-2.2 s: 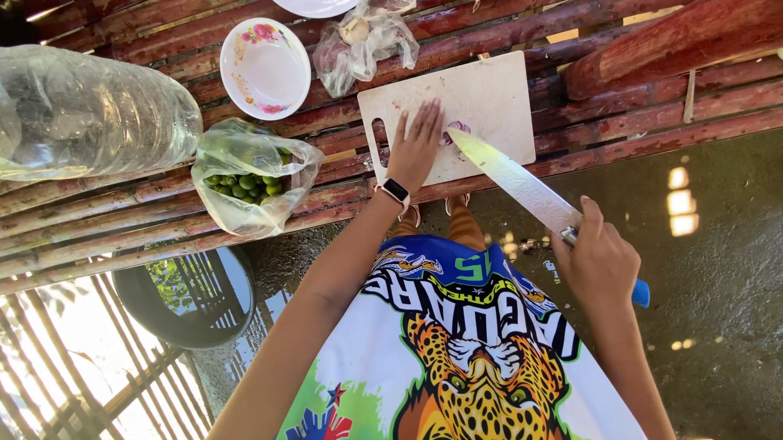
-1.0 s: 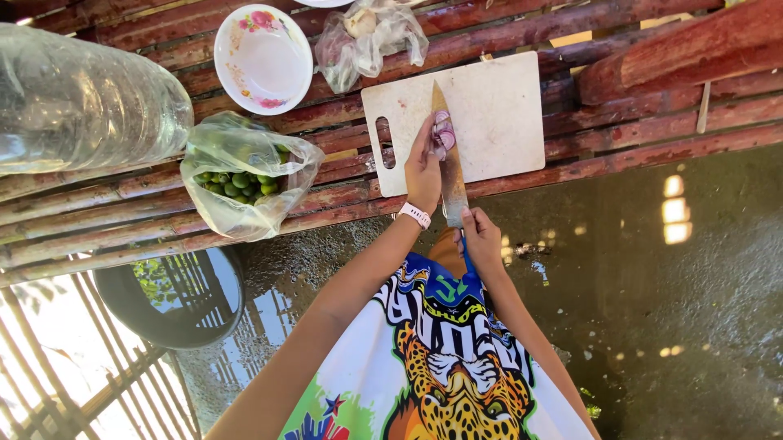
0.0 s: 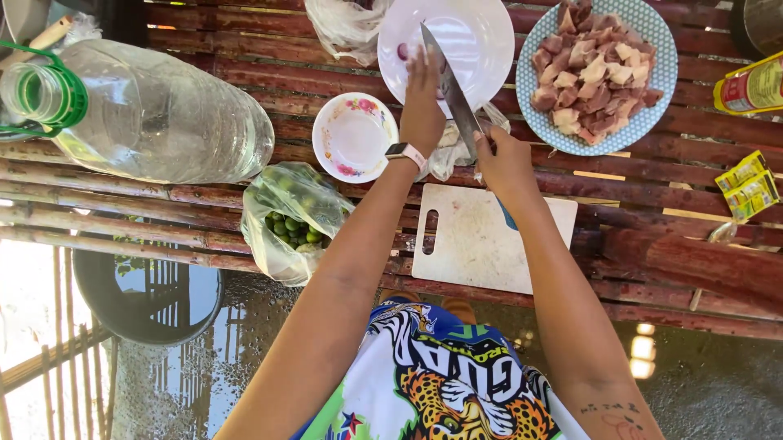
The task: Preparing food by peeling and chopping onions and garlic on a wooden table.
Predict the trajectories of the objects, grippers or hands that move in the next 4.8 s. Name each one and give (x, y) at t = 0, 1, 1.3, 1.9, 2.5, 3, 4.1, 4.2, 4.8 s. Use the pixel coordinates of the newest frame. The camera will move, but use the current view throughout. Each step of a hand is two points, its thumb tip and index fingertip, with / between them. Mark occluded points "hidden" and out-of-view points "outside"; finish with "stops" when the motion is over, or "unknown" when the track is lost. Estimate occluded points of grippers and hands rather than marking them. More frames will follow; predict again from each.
large knife with blue handle: (465, 119) (509, 158) (531, 200) (542, 284) (492, 253) (492, 253) (453, 261) (454, 257) (437, 299)
sliced red onion pieces: (410, 56) (430, 94) (287, 163) stops
whole yellow-white onion: hidden hidden hidden hidden hidden (258, 298) hidden hidden (392, 324)
clear plastic bag of green calamansi: (295, 222) (295, 222) (295, 222) (295, 222) (249, 274) (220, 267) (193, 287) (183, 297) (155, 413)
left hand: (425, 104)/(432, 47) (411, 81)/(421, 70) (436, 135)/(442, 124) (430, 277)/(432, 263) (267, 314)/(227, 299) (268, 314)/(207, 290) (277, 306)/(255, 287) (274, 315)/(255, 290) (368, 309)/(403, 310)
right hand: (474, 132)/(481, 146) (525, 183)/(520, 201) (551, 260)/(553, 268) (547, 331)/(570, 324) (305, 306)/(282, 302) (229, 291)/(212, 277) (444, 313)/(473, 305) (448, 309)/(473, 299) (445, 364)/(459, 330)

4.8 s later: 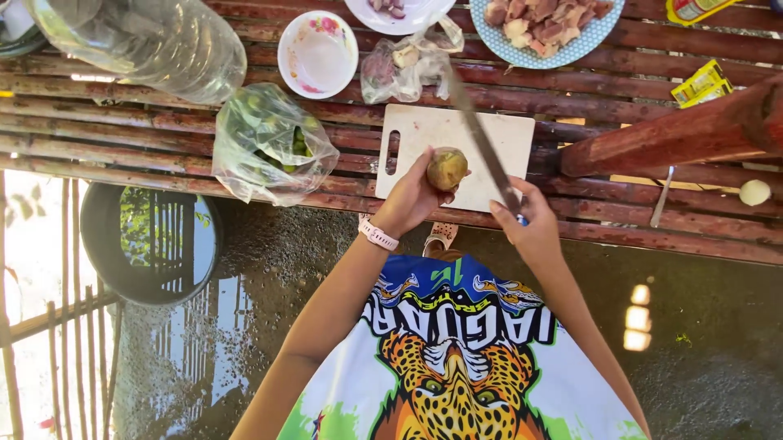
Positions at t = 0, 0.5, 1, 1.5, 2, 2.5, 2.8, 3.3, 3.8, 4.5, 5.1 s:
large knife with blue handle: (487, 153) (431, 183) (411, 176) (399, 190) (398, 189) (380, 167) (370, 169) (375, 156) (432, 141) (457, 132) (459, 158)
whole yellow-white onion: (447, 169) (458, 179) (448, 170) (433, 174) (428, 179) (412, 171) (403, 172) (407, 174) (428, 175) (430, 185) (440, 179)
left hand: (427, 148)/(458, 155) (437, 166)/(459, 168) (428, 155)/(459, 162) (417, 157)/(437, 176) (412, 163)/(426, 174) (406, 175)/(414, 166) (391, 173)/(399, 162) (384, 171)/(393, 163) (422, 151)/(434, 161) (430, 166)/(438, 167) (426, 159)/(441, 164)
right hand: (494, 208)/(506, 182) (459, 230)/(492, 165) (444, 218)/(468, 155) (439, 222)/(447, 163) (437, 224)/(442, 168) (421, 213)/(429, 162) (415, 213)/(419, 163) (418, 205)/(419, 166) (457, 162)/(449, 196) (470, 140)/(453, 158) (466, 180)/(464, 162)

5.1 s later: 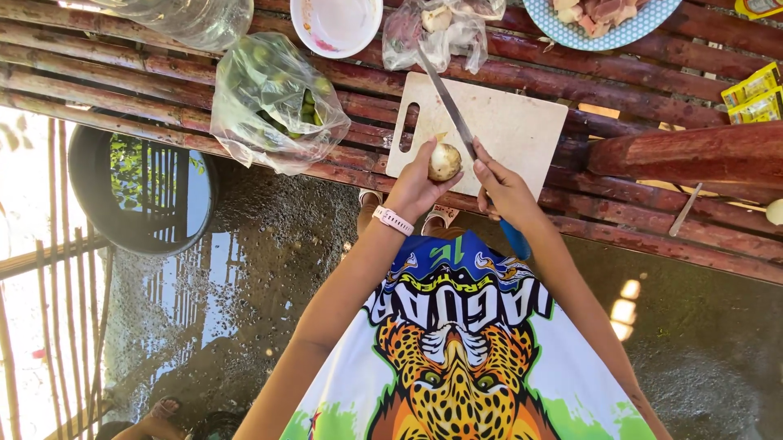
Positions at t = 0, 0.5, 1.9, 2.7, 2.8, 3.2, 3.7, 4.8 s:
large knife with blue handle: (467, 141) (422, 153) (410, 131) (419, 122) (423, 116) (487, 116) (440, 138) (412, 138)
whole yellow-white onion: (444, 161) (450, 154) (452, 136) (454, 135) (454, 139) (457, 156) (445, 161) (448, 146)
left hand: (430, 139)/(446, 145) (434, 140)/(455, 144) (442, 140)/(458, 130) (432, 134)/(458, 124) (431, 135)/(456, 127) (439, 131)/(455, 136) (434, 140)/(444, 132) (430, 140)/(446, 127)
right hand: (475, 167)/(472, 144) (447, 191)/(467, 139) (445, 185)/(472, 128) (452, 182)/(474, 128) (455, 177)/(472, 130) (497, 149)/(496, 126) (470, 189)/(486, 142) (464, 198)/(471, 147)

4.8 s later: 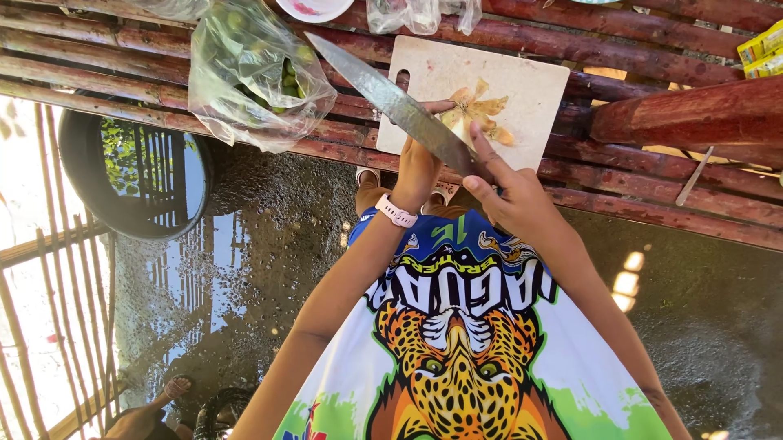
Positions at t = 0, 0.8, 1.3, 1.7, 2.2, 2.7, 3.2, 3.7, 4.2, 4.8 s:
large knife with blue handle: (411, 119) (452, 95) (419, 108) (464, 89) (480, 98) (413, 116) (457, 93) (476, 93) (428, 112) (498, 103)
whole yellow-white onion: (450, 126) (453, 130) (459, 125) (455, 134) (466, 149) (456, 130) (455, 141) (457, 147) (459, 133) (455, 152)
left hand: (431, 120)/(447, 106) (432, 118)/(454, 122) (440, 121)/(463, 116) (436, 115)/(458, 116) (469, 132)/(472, 130) (442, 129)/(456, 127) (445, 122)/(458, 124) (449, 121)/(468, 122) (439, 130)/(460, 127) (446, 133)/(462, 137)
right hand: (467, 180)/(473, 126) (475, 165)/(492, 120) (446, 172)/(482, 116) (481, 151)/(485, 122) (498, 131)/(486, 112) (453, 169)/(477, 112) (479, 146)/(487, 115) (492, 130)/(507, 102) (453, 167)/(483, 117) (507, 121)/(502, 111)

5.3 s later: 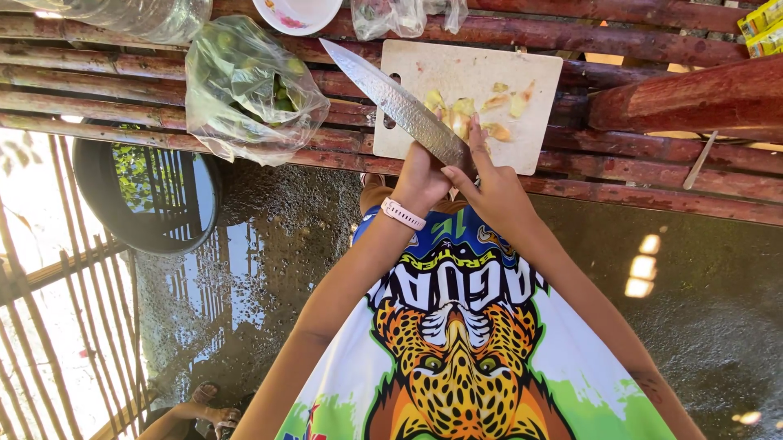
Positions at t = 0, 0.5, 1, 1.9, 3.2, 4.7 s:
large knife with blue handle: (414, 120) (416, 113) (431, 101) (522, 113) (422, 137) (485, 89)
whole yellow-white onion: (456, 127) (457, 124) (455, 130) (452, 138) (432, 152) (382, 99)
left hand: (434, 115)/(466, 118) (444, 126)/(469, 120) (440, 120)/(465, 118) (444, 115)/(459, 124) (439, 122)/(444, 152) (394, 126)/(390, 90)
right hand: (445, 172)/(480, 113) (449, 167)/(481, 112) (461, 159)/(473, 114) (523, 109)/(509, 99) (461, 175)/(457, 141) (503, 75)/(481, 120)

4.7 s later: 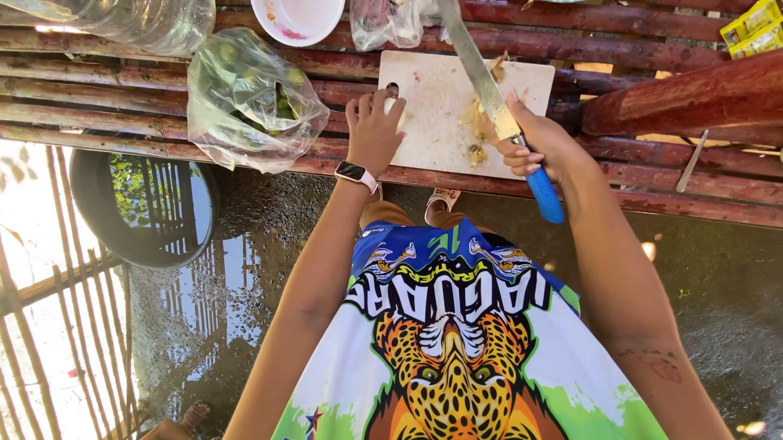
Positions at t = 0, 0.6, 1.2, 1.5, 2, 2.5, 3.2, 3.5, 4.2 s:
large knife with blue handle: (495, 104) (621, 111) (534, 108) (518, 110) (478, 87) stops
yellow onion peels: (482, 120) (538, 118) (467, 111) (445, 122) (435, 123) (318, 44) outside outside hidden
left hand: (402, 136)/(401, 101) (525, 166)/(548, 92) (456, 130)/(466, 115) (450, 158)/(455, 135) (426, 135)/(437, 119) (346, 44)/(339, 33) outside outside outside
right hand: (512, 95)/(488, 136) (578, 163)/(610, 155) (510, 160)/(546, 138) (521, 150)/(546, 145) (530, 86)/(533, 82) (413, 98)/(413, 90) outside outside outside

